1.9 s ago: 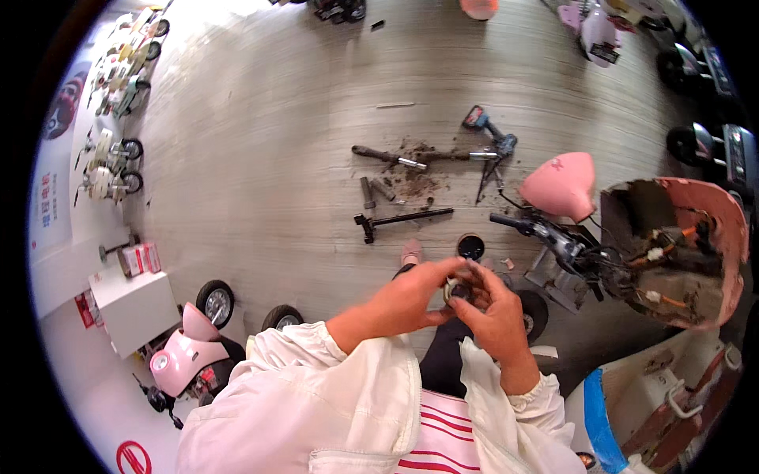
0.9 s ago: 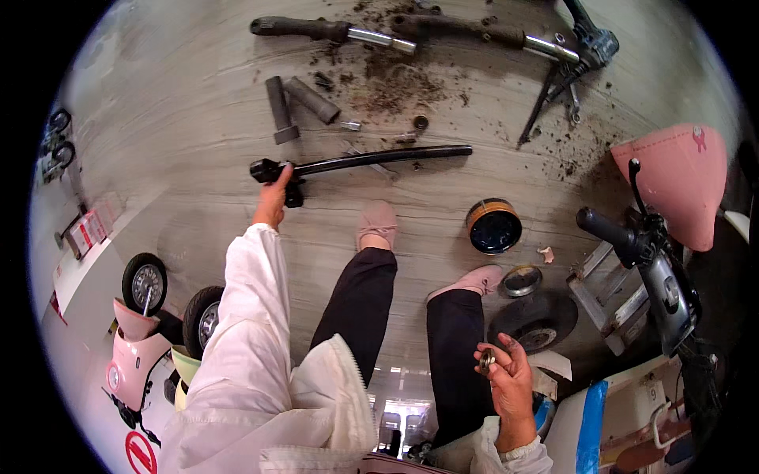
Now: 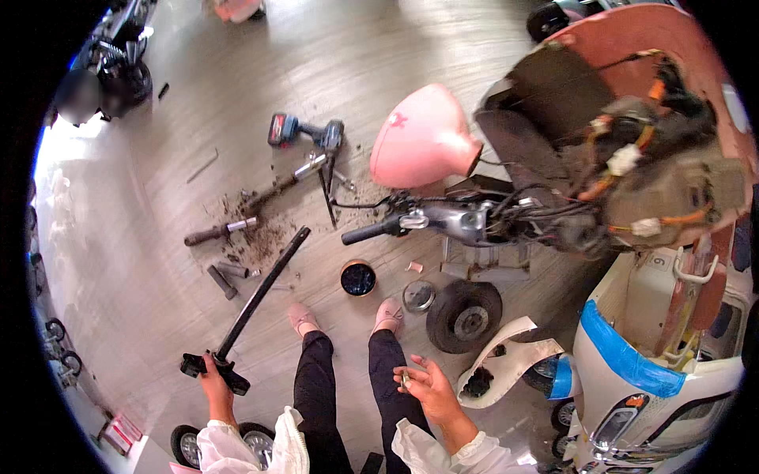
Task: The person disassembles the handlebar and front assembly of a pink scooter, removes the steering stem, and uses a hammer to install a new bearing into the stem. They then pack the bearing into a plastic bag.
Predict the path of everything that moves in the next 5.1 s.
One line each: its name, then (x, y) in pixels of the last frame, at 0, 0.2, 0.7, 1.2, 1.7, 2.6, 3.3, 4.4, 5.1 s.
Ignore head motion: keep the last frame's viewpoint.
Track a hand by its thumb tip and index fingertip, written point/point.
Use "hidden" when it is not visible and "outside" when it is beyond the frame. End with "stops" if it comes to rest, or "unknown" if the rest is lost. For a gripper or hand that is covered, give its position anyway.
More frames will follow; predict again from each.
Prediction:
black steering stem with yoke: (255, 302) (292, 278) (390, 188) (433, 192) (433, 174) (391, 186) (267, 146) (315, 138) (317, 142)
small metal bearing ring: (404, 379) (453, 401) (510, 405) (485, 380) hidden hidden hidden (393, 245) hidden
left hand: (205, 352)/(214, 351) (217, 335)/(230, 331) (290, 190)/(297, 195) (342, 158)/(344, 171) (343, 133)/(346, 144) (292, 156)/(298, 163) (216, 202)/(231, 201) (258, 164)/(265, 168) (256, 170)/(263, 175)
right hand: (410, 382)/(414, 358) (454, 397)/(458, 371) (511, 406)/(516, 383) (493, 387)/(500, 356) (486, 208)/(487, 174) (457, 246)/(463, 210) (399, 274)/(409, 257) (474, 128)/(488, 140) (369, 163)/(366, 158)

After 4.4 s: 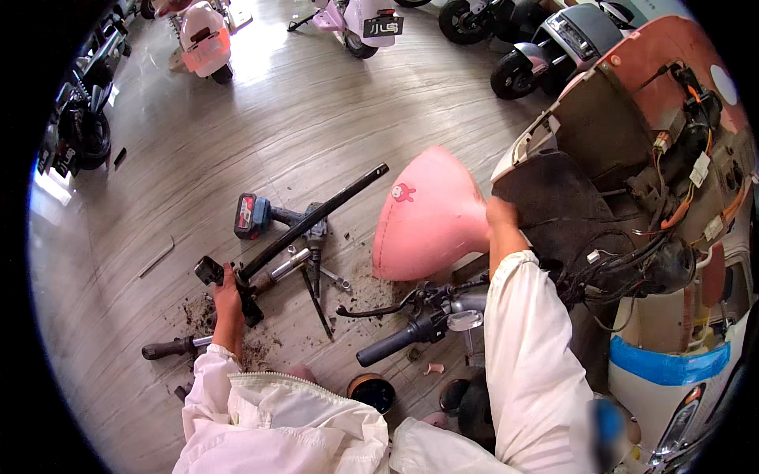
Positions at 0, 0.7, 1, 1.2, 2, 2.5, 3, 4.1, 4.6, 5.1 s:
black steering stem with yoke: (296, 232) (297, 237) (285, 239) (296, 242) (302, 245) (290, 247) (297, 255) (259, 235) (273, 238) (277, 243)
pink front fender: (429, 216) (448, 209) (442, 211) (437, 223) (392, 229) (397, 238) (388, 237) (424, 247) (418, 235) (418, 235)
left hand: (231, 263)/(240, 270) (229, 272)/(238, 279) (220, 277)/(228, 279) (224, 277)/(231, 278) (228, 256)/(226, 247) (238, 243)/(232, 234) (239, 253)/(232, 238) (198, 270)/(207, 273) (214, 277)/(222, 283) (214, 290)/(220, 294)
right hand: (489, 199)/(502, 210) (375, 258)/(369, 252) (369, 265)/(371, 256) (359, 255)/(365, 245) (404, 202)/(403, 198) (417, 237)/(420, 228) (408, 228)/(402, 219) (377, 245)/(378, 224) (399, 284)/(391, 245) (523, 356)/(518, 330)

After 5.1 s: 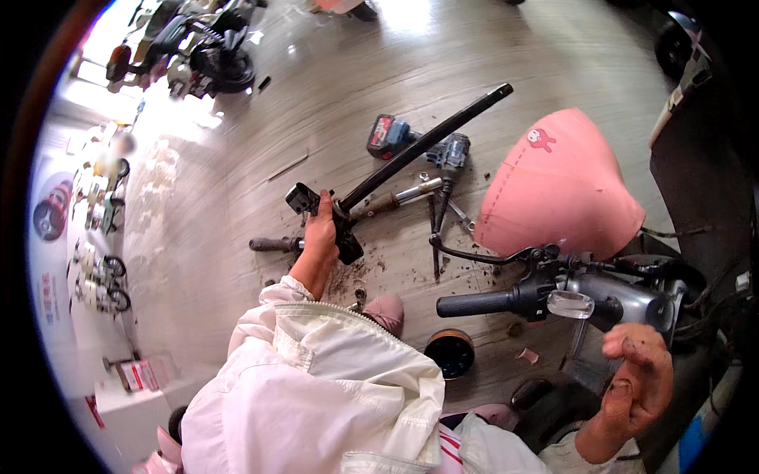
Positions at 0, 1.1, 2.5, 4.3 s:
black steering stem with yoke: (401, 160) (253, 269) (319, 335) (273, 333)
left hand: (321, 193)/(329, 199) (266, 352)/(288, 333) (309, 348)/(312, 333) (236, 311)/(257, 296)
right hand: (612, 387)/(626, 344) (259, 353)/(269, 303) (345, 372)/(351, 341) (174, 424)/(159, 385)

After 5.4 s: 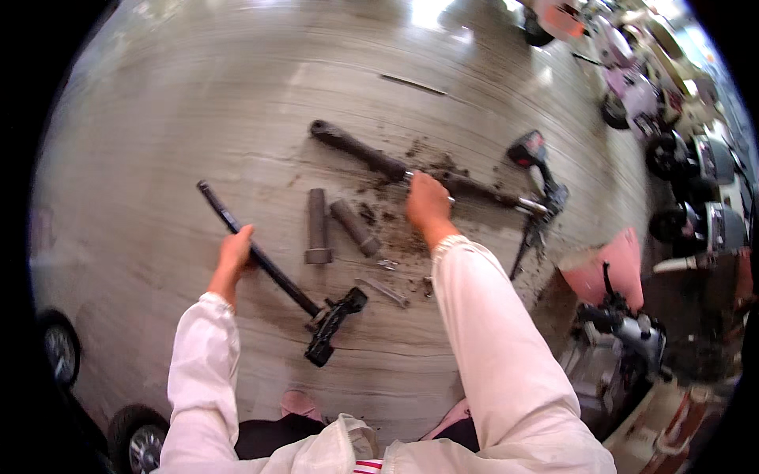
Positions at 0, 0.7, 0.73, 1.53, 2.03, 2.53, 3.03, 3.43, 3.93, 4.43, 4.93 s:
black steering stem with yoke: (273, 271) (271, 268) (275, 267) (267, 271) (280, 274) (279, 262) (281, 261) (288, 262) (265, 265) (253, 261) (245, 262)
dirty fork leg with chrome tube: (382, 162) (393, 164) (393, 164) (393, 164) (389, 165) (389, 163) (399, 185) (445, 359) (392, 367) (391, 364) (352, 366)
left hand: (254, 224)/(257, 241) (260, 233)/(249, 257) (263, 234)/(252, 258) (275, 252)/(272, 273) (283, 254)/(281, 280) (290, 255)/(287, 281) (292, 251)/(290, 276) (305, 263)/(308, 269) (277, 254)/(282, 266) (262, 248)/(276, 261) (250, 248)/(267, 260)
right hand: (420, 189)/(421, 180) (484, 236)/(493, 230) (493, 239)/(501, 235) (486, 270)/(491, 263) (449, 202)/(452, 191) (419, 184)/(424, 176) (436, 217)/(445, 204) (473, 331)/(474, 331) (392, 349)/(386, 342) (380, 331)/(393, 327) (347, 370)/(352, 363)

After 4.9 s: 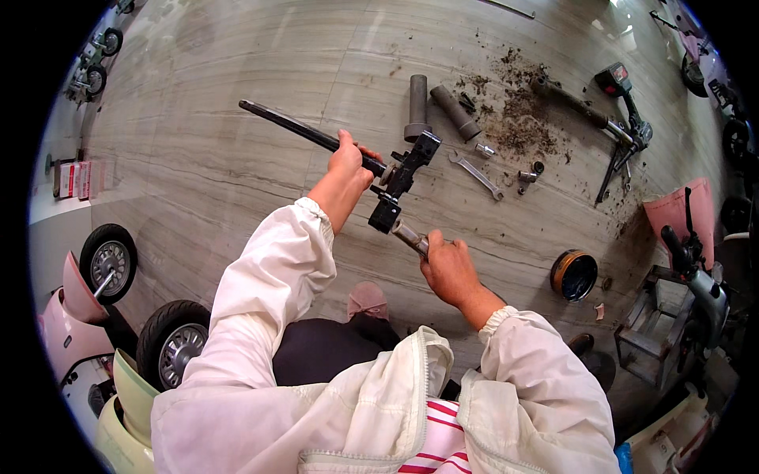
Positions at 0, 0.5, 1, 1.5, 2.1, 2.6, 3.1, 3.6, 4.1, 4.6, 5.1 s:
black steering stem with yoke: (332, 145) (328, 136) (360, 96) hidden hidden hidden hidden (423, 65) (489, 125) (348, 111) (268, 131)
dirty fork leg with chrome tube: (433, 251) (458, 272) (449, 259) (420, 219) (408, 200) (413, 196) (454, 181) (465, 197) (425, 246) (395, 260) (374, 242)
dirty fork leg with chrome tube: (587, 111) (587, 111) (587, 111) (587, 111) (587, 111) (587, 111) (587, 111) (587, 111) (587, 111) (582, 116) (607, 108)
left hand: (338, 131)/(355, 143) (341, 124)/(349, 138) (374, 80)/(386, 106) unknown
right hand: (426, 258)/(433, 249) (430, 257)/(434, 250) (403, 275)/(410, 266) (395, 236)/(413, 223) (406, 226)/(415, 204) (413, 223)/(426, 198) (498, 177)/(500, 196) (495, 168)/(508, 164) (469, 199)/(472, 174) (597, 116)/(589, 128) (631, 103)/(631, 110)

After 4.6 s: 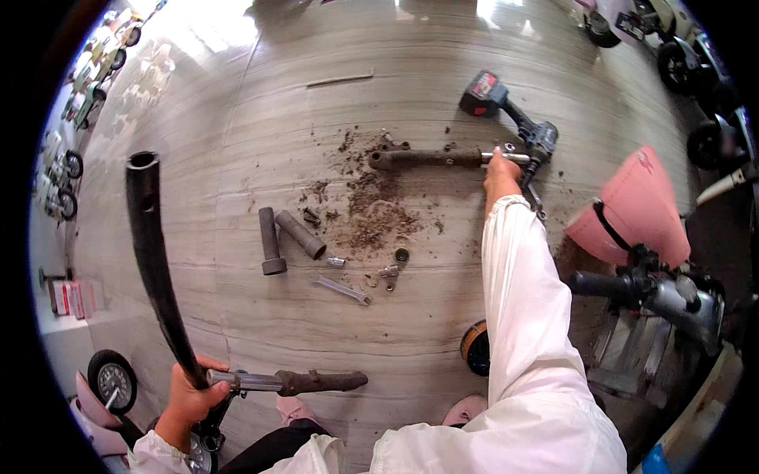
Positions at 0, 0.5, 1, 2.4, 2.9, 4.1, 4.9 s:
black steering stem with yoke: (166, 314) (138, 336) hidden hidden hidden hidden hidden
dirty fork leg with chrome tube: (287, 383) (232, 370) hidden hidden hidden hidden hidden
dirty fork leg with chrome tube: (451, 158) (438, 149) hidden hidden hidden hidden hidden
left hand: (222, 398)/(215, 383) (194, 397)/(186, 381) unknown
right hand: (468, 149)/(465, 166) (471, 125)/(480, 130) (741, 227)/(733, 158) unknown

